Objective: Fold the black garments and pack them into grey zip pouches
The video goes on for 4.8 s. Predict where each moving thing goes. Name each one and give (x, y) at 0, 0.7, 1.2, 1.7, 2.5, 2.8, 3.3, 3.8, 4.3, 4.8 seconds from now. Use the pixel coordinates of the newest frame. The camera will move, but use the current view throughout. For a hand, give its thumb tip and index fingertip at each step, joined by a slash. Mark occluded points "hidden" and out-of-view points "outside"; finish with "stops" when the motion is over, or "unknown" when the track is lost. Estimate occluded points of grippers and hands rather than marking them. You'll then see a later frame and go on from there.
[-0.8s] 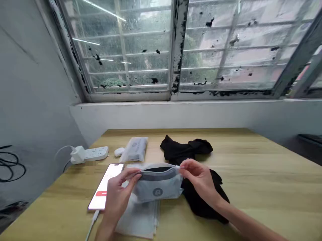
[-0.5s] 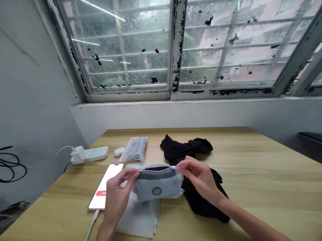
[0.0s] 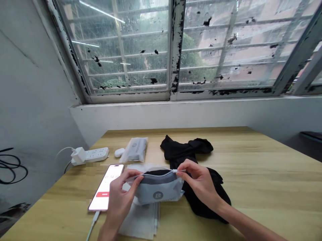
grey ROCKBROS zip pouch with black contents: (158, 187) (158, 190) (161, 191) (162, 193) (160, 189) (158, 189) (163, 185) (167, 164) (165, 155) (153, 147)
left hand: (141, 174)/(142, 177) (145, 177)/(143, 170) (156, 176)/(156, 170) (160, 178)/(162, 176) (134, 169)/(135, 174) (133, 171)/(135, 174) (129, 170)/(130, 164) (145, 190)/(149, 188) (149, 195)/(154, 184) (149, 195)/(155, 184)
right hand: (175, 171)/(178, 175) (174, 176)/(175, 180) (174, 175)/(168, 178) (174, 180)/(173, 182) (183, 174)/(183, 182) (173, 183)/(167, 178) (176, 167)/(174, 171) (183, 160)/(181, 161) (174, 152)/(176, 157) (147, 144)/(152, 148)

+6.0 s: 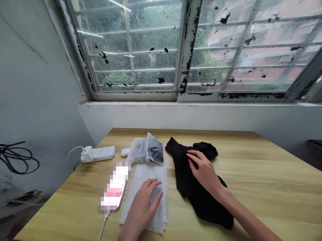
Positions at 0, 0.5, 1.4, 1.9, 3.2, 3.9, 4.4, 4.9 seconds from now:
black garment with small white logo: (204, 151) (209, 174) (212, 180) (210, 178) (202, 172) (177, 187) (174, 190) (173, 193)
long black garment: (193, 186) (193, 186) (193, 186) (193, 186) (193, 186) (196, 174) (210, 181) (219, 184)
left hand: (159, 192)/(163, 184) (159, 197)/(163, 188) (158, 194)/(162, 188) (158, 195)/(164, 187) (154, 186)/(157, 181) (159, 184)/(159, 178) (157, 183)/(153, 171) (159, 183)/(156, 175)
right hand: (190, 158)/(181, 154) (203, 185)/(207, 199) (201, 174)/(206, 182) (214, 179)/(209, 166) (211, 185)/(203, 194) (197, 187)/(196, 172) (219, 183)/(216, 176) (186, 196)/(186, 201)

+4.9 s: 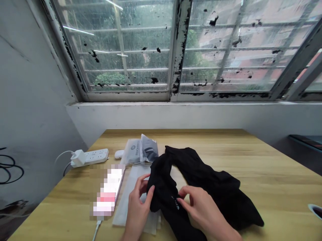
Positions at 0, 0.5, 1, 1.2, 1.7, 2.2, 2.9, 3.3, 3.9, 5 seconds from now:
black garment with small white logo: (167, 194) (178, 191) (175, 205) (177, 190) (169, 191) (168, 185) (169, 198) (170, 198) (174, 205) (167, 206)
left hand: (153, 185)/(151, 177) (146, 187)/(146, 181) (144, 188)/(148, 181) (138, 179)/(139, 173) (138, 188)/(139, 184) (124, 179)/(126, 178) (146, 178)/(148, 179) (143, 176)/(143, 180) (138, 168)/(135, 171) (128, 193)/(134, 183)
right hand: (180, 196)/(180, 201) (211, 189)/(209, 193) (203, 193)/(194, 188) (217, 177)/(215, 169) (195, 185)/(192, 179) (208, 175)/(207, 177) (189, 173)/(181, 168) (196, 164)/(188, 165) (203, 157)/(198, 158) (191, 188)/(192, 190)

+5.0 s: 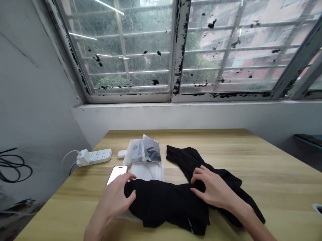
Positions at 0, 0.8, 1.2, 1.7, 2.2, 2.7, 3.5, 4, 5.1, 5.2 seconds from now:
black garment with small white logo: (169, 203) (167, 186) (164, 184) (162, 184) (162, 185) (159, 187) (155, 185) (156, 187) (160, 191) (164, 191)
left hand: (131, 190)/(136, 181) (135, 187)/(140, 179) (133, 177)/(136, 172) (135, 181)/(138, 170) (138, 180)/(140, 175) (138, 190)/(138, 183) (135, 179)/(130, 173) (140, 181)/(132, 172) (142, 184)/(136, 174) (151, 186)/(148, 175)
right hand: (192, 186)/(193, 187) (181, 188)/(177, 181) (176, 190)/(173, 185) (177, 193)/(172, 190) (175, 177)/(171, 179) (168, 204)/(163, 197) (170, 190)/(165, 192) (173, 196)/(165, 195) (168, 178)/(167, 181) (170, 174)/(167, 177)

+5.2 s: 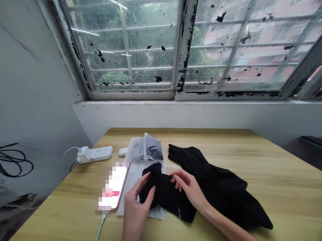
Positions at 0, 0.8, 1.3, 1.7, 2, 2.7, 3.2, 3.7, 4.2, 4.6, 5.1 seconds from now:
translucent grey zip pouch: (133, 181) (133, 181) (133, 181) (133, 181) (133, 181) (133, 181) (133, 181) (133, 181) (133, 181) (147, 185) (150, 185)
black garment with small white logo: (166, 191) (169, 195) (170, 194) (173, 195) (182, 195) (179, 190) (174, 190) (175, 191) (175, 182) (176, 183) (177, 187)
left hand: (153, 187)/(150, 175) (154, 193)/(158, 174) (156, 196)/(157, 177) (157, 197)/(159, 178) (161, 194)/(163, 176) (157, 181)/(160, 176) (151, 193)/(157, 182) (155, 194)/(159, 183) (154, 193)/(159, 185) (152, 195)/(158, 187) (151, 189)/(156, 190)
right hand: (173, 174)/(169, 177) (172, 180)/(167, 181) (177, 186)/(172, 172) (187, 184)/(184, 183) (184, 173)/(186, 171) (179, 169)/(181, 166) (171, 193)/(163, 179) (177, 214)/(163, 178) (179, 190)/(166, 174) (178, 192)/(168, 178) (181, 199)/(168, 180)

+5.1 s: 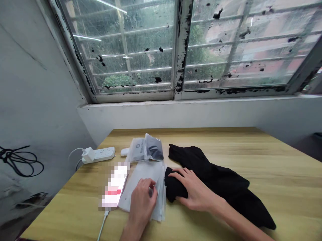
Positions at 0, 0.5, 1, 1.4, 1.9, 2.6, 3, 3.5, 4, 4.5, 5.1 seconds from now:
translucent grey zip pouch: (144, 182) (145, 180) (145, 181) (146, 181) (155, 197) (159, 195) (163, 185) (166, 187) (166, 185) (162, 184) (160, 183)
black garment with small white logo: (176, 185) (174, 180) (170, 183) (169, 187) (166, 187) (162, 189) (165, 182) (166, 183) (166, 182) (162, 182) (161, 183)
left hand: (151, 187)/(156, 188) (155, 187)/(159, 189) (154, 183)/(155, 186) (157, 185)/(160, 188) (158, 179)/(157, 185) (156, 170)/(155, 174) (155, 193)/(156, 180) (152, 188)/(155, 182) (152, 179)/(150, 183) (148, 176)/(147, 172) (143, 172)/(145, 175)
right hand: (180, 198)/(167, 179) (176, 192)/(171, 171) (167, 193)/(167, 176) (174, 197)/(163, 178) (169, 197)/(169, 174) (180, 175)/(178, 178) (181, 168)/(181, 171) (187, 177)/(185, 177) (185, 175)/(179, 177) (182, 170)/(184, 169) (183, 170)/(183, 174)

